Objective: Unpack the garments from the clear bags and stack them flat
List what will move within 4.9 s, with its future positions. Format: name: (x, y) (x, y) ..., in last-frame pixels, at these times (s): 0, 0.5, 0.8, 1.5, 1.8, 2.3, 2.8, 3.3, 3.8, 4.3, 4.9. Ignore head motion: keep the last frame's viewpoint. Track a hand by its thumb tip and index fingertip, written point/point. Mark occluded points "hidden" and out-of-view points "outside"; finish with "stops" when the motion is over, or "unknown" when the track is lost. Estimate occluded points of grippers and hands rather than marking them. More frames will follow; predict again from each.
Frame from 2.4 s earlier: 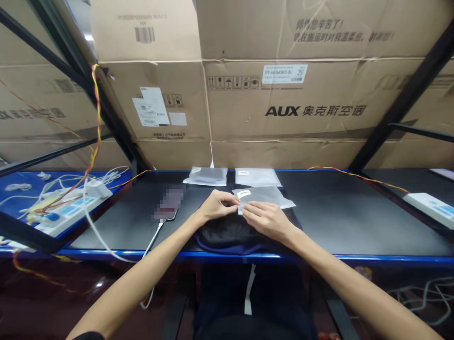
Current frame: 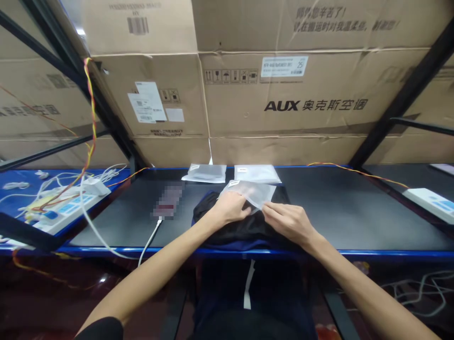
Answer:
clear plastic bag with label: (251, 193) (251, 189) (249, 189) (253, 175) (254, 173) stops
black garment: (250, 196) (254, 204) (255, 213) (253, 214) (254, 214) (257, 196) (256, 205) (260, 201) (264, 201) (263, 204) (256, 201)
left hand: (252, 208)/(257, 194) (244, 209)/(255, 203) (234, 223)/(247, 222) (232, 223)/(247, 222) (230, 223)/(251, 218) (249, 199)/(255, 191) (234, 206)/(256, 198) (246, 210)/(259, 206) (267, 208)/(266, 200) (268, 213)/(270, 201) (236, 200)/(239, 189)
right hand: (267, 213)/(262, 212) (276, 202)/(272, 203) (275, 197)/(270, 196) (273, 183)/(266, 179) (273, 181)/(268, 174) (275, 202)/(269, 195) (282, 205)/(272, 197) (282, 209)/(274, 202) (287, 204)/(277, 196) (283, 204)/(278, 195) (285, 211)/(277, 196)

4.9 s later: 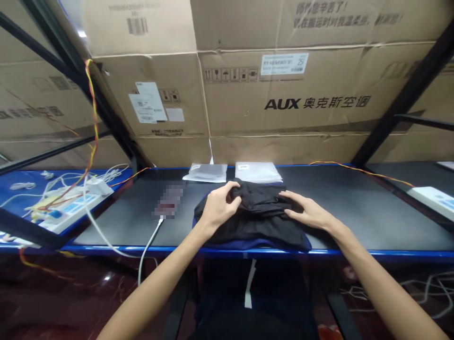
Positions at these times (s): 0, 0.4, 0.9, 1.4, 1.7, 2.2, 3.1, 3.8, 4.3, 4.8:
black garment: (257, 199) (253, 202) (257, 202) (246, 200) (245, 201) (249, 205) (249, 215) (253, 212) stops
left hand: (237, 198)/(239, 188) (230, 206)/(229, 200) (244, 206)/(240, 207) (203, 196)/(198, 204) (200, 201)/(196, 200) (220, 204)/(222, 196) (206, 230)/(218, 235) (229, 194)/(234, 193) (238, 180)/(239, 179) (241, 187)/(242, 186)

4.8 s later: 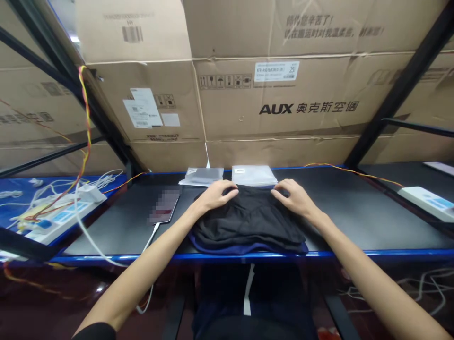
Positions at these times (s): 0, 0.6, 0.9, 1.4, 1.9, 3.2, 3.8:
clear plastic bag with label: (203, 176) (203, 176) (203, 176) (204, 176) (209, 172) (243, 195) (247, 195)
black garment: (205, 175) (205, 175) (205, 175) (206, 176) (213, 173) (245, 195) (248, 194)
left hand: (238, 192)/(239, 190) (238, 222)/(243, 202) (238, 220)/(242, 202) (204, 189)/(214, 177) (209, 175)/(216, 165) (215, 204)/(220, 206) (228, 204)/(225, 205)
right hand: (274, 192)/(274, 193) (257, 220)/(250, 202) (258, 219)/(251, 203) (258, 219)/(251, 203) (259, 217)/(253, 203) (270, 203)/(264, 201) (240, 213)/(234, 211)

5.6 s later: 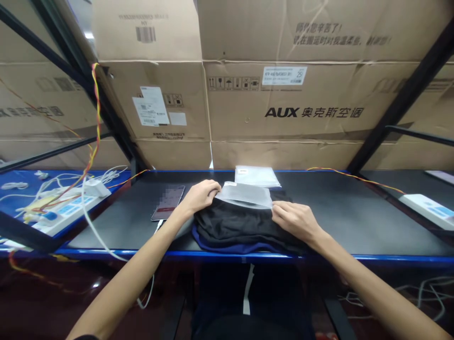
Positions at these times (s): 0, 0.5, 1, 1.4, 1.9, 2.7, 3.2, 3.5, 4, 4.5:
clear plastic bag with label: (245, 195) (246, 195) (248, 195) (246, 195) (245, 194) (255, 176) stops
black garment: (247, 195) (247, 196) (246, 198) (248, 206) (248, 219) (249, 218) (257, 206) (259, 207) (261, 202) (269, 206)
left hand: (215, 192)/(221, 193) (236, 207)/(247, 203) (245, 210)/(248, 196) (235, 216)/(246, 210) (225, 228)/(241, 227) (228, 226)/(243, 222) (259, 217)/(262, 204) (242, 216)/(262, 204) (250, 207)/(260, 201) (282, 216)/(277, 208)
right hand: (275, 209)/(275, 212) (272, 210)/(271, 213) (266, 215)/(265, 219) (273, 212)/(268, 212) (267, 213)/(254, 207) (275, 185)/(267, 181) (279, 204)/(272, 199) (284, 211)/(277, 203) (285, 211)/(277, 203) (294, 202)/(285, 198)

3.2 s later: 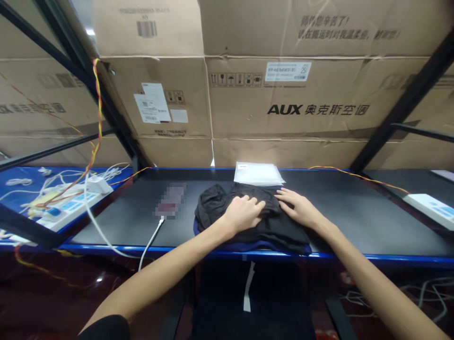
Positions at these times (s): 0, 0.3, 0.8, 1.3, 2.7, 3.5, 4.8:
black garment: (258, 204) (260, 205) (262, 200) (270, 205) (258, 203) (251, 200) (252, 204)
left hand: (260, 216)/(263, 203) (243, 214)/(263, 203) (251, 205)/(261, 200) (283, 215)/(278, 207) (238, 203)/(237, 204) (224, 188)/(221, 189) (216, 203)/(222, 202)
right hand: (280, 203)/(273, 198) (285, 210)/(278, 202) (286, 210)/(278, 202) (295, 201)/(287, 197) (291, 212)/(282, 201) (291, 211)/(282, 201) (293, 213)/(289, 212)

